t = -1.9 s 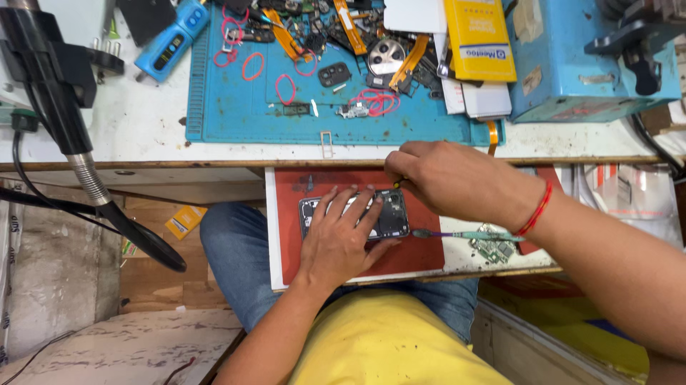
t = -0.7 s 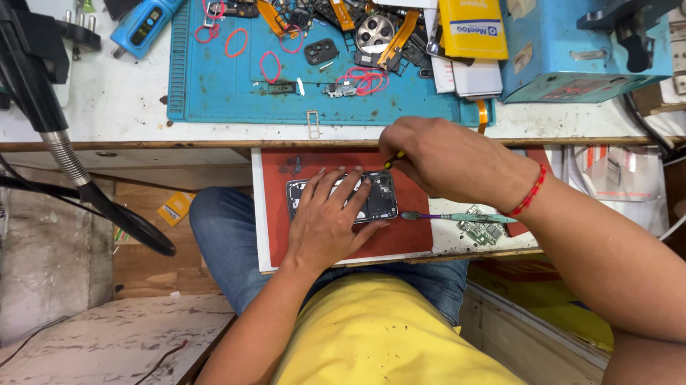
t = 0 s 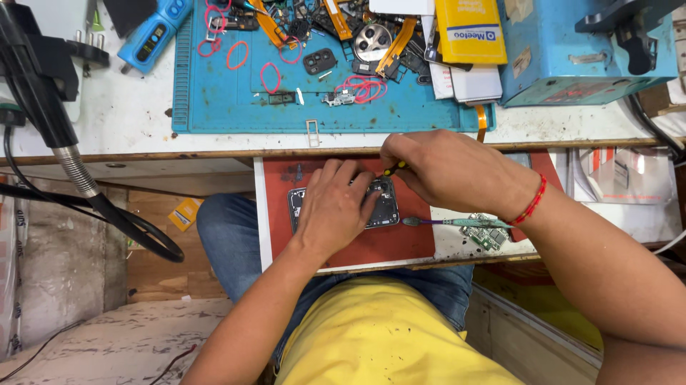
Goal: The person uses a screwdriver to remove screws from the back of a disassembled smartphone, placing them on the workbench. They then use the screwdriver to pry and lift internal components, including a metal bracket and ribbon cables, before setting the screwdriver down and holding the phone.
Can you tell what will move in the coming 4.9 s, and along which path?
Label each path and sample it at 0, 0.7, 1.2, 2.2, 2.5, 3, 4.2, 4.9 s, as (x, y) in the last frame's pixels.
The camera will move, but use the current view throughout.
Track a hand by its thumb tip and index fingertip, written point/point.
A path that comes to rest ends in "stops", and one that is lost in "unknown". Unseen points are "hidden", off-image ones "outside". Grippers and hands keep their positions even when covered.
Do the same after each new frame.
yellow and black screwdriver: (397, 167) (442, 168) (445, 186) (441, 184) (431, 182) (425, 181) (400, 174) (398, 164)
left hand: (377, 193)/(372, 176) (378, 182)/(377, 179) (381, 179)/(375, 177) (375, 138)/(376, 130) (388, 235)/(365, 176) (386, 232)/(365, 177) (382, 228)/(361, 174) (381, 229)/(359, 177)
right hand: (398, 176)/(391, 160) (447, 175)/(447, 160) (452, 192)/(462, 178) (444, 190)/(458, 184) (433, 184)/(448, 176) (425, 184)/(435, 176) (403, 177)/(425, 174) (396, 171)/(408, 150)

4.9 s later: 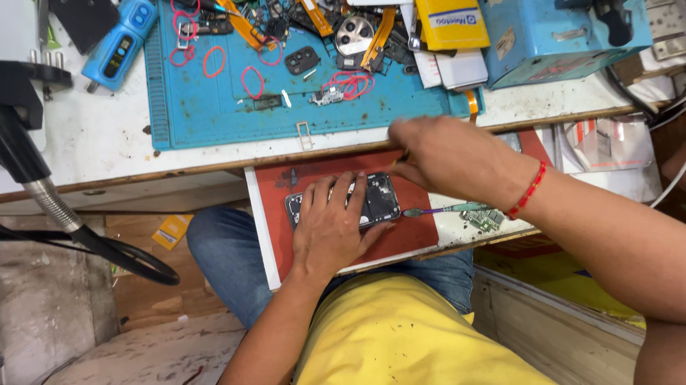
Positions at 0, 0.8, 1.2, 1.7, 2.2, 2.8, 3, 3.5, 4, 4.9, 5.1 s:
yellow and black screwdriver: (402, 158) (405, 159) (407, 150) (409, 158) (436, 174) (431, 178) (422, 176) (412, 177) (408, 180) (426, 168) (429, 162)
right hand: (400, 166)/(410, 143) (402, 168)/(401, 155) (401, 160)/(411, 138) (410, 163)/(414, 148) (434, 176)/(440, 168) (424, 179)/(447, 172) (428, 186)/(435, 171) (428, 192)/(424, 173) (422, 182)/(412, 168) (413, 184)/(422, 146) (409, 180)/(422, 148)

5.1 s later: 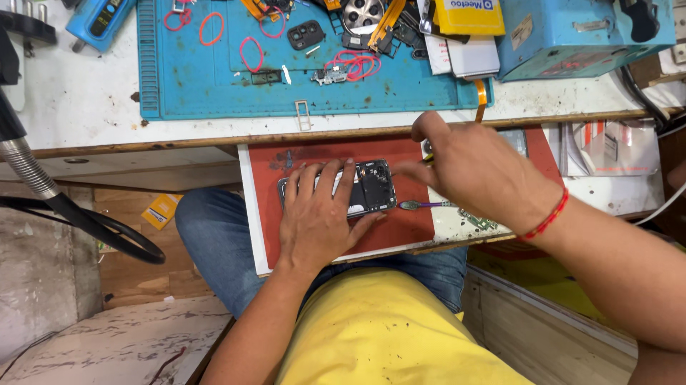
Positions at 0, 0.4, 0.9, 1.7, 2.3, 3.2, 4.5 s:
yellow and black screwdriver: (427, 156) (411, 165) (439, 170) (426, 175) (423, 179) (420, 179) (407, 174)
left hand: (381, 218)/(348, 163) (382, 217)/(346, 161) (373, 198)/(380, 174) (379, 221)/(356, 170) stops
right hand: (405, 173)/(421, 141) (406, 177)/(409, 161) (445, 178)/(457, 171) (414, 178)/(458, 168) (409, 179)/(455, 172) (405, 184)/(446, 171) (415, 183)/(413, 165)

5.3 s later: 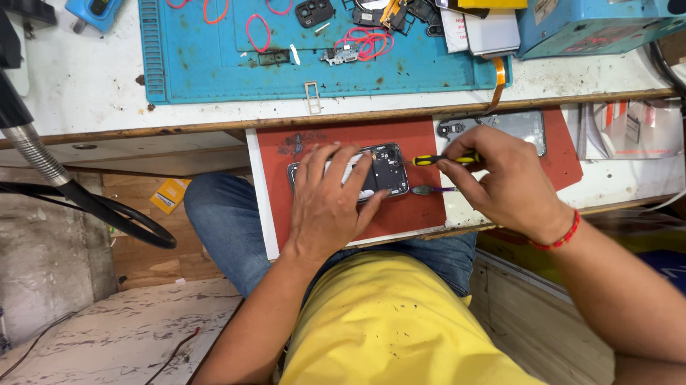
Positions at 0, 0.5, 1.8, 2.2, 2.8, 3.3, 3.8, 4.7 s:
yellow and black screwdriver: (437, 159) (467, 169) (467, 170) (448, 176) (425, 168) (415, 168) (414, 167) (418, 162)
left hand: (382, 196)/(366, 157) (377, 167)/(379, 164) (382, 155)/(373, 132) (386, 202)/(362, 154) (388, 204)/(361, 153) stops
right hand: (442, 165)/(454, 155) (478, 174)/(490, 168) (470, 177)/(481, 172) (448, 174)/(464, 173) (433, 184)/(444, 161) (423, 178)/(428, 162) (435, 174)/(429, 165) (424, 171)/(425, 157)

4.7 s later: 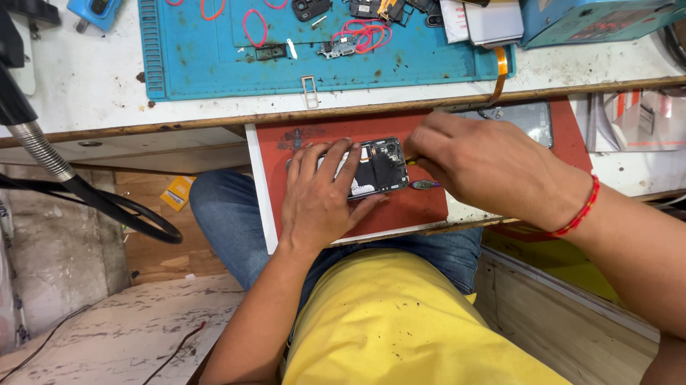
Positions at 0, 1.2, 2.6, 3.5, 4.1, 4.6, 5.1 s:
yellow and black screwdriver: (415, 159) (470, 172) (433, 169) (416, 166) (390, 164) stops
left hand: (382, 199)/(356, 146) (397, 173)/(393, 168) (381, 203)/(361, 163) (379, 200)/(359, 163) stops
right hand: (421, 168)/(421, 155) (474, 180)/(488, 172) (432, 173)/(449, 171) (418, 173)/(427, 166) (414, 171)/(408, 161) (409, 167)/(401, 155) (400, 168)/(395, 154)

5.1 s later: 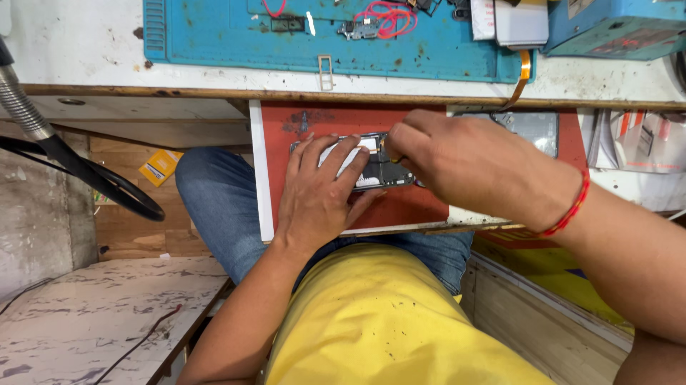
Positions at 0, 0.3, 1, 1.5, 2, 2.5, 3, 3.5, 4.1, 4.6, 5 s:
yellow and black screwdriver: (394, 156) (396, 151) (399, 159) (438, 154) (458, 171) (460, 173) (466, 170) (457, 189) (437, 184) (426, 181) (427, 183)
left hand: (379, 192)/(363, 153) (378, 193)/(362, 153) (378, 193)/(362, 153) (371, 176)/(369, 170) (373, 170)/(372, 168) (386, 162)/(377, 153) (407, 76)/(402, 73) (386, 190)/(392, 177) stops
right hand: (407, 165)/(403, 150) (407, 157)/(410, 140) (405, 162)/(410, 151) (444, 154)/(466, 149) (468, 176)/(488, 172) (468, 178)/(488, 175) (474, 177)/(495, 174) (462, 190)/(480, 191) (442, 192)/(453, 190) (462, 191)/(442, 175) (453, 196)/(441, 184)

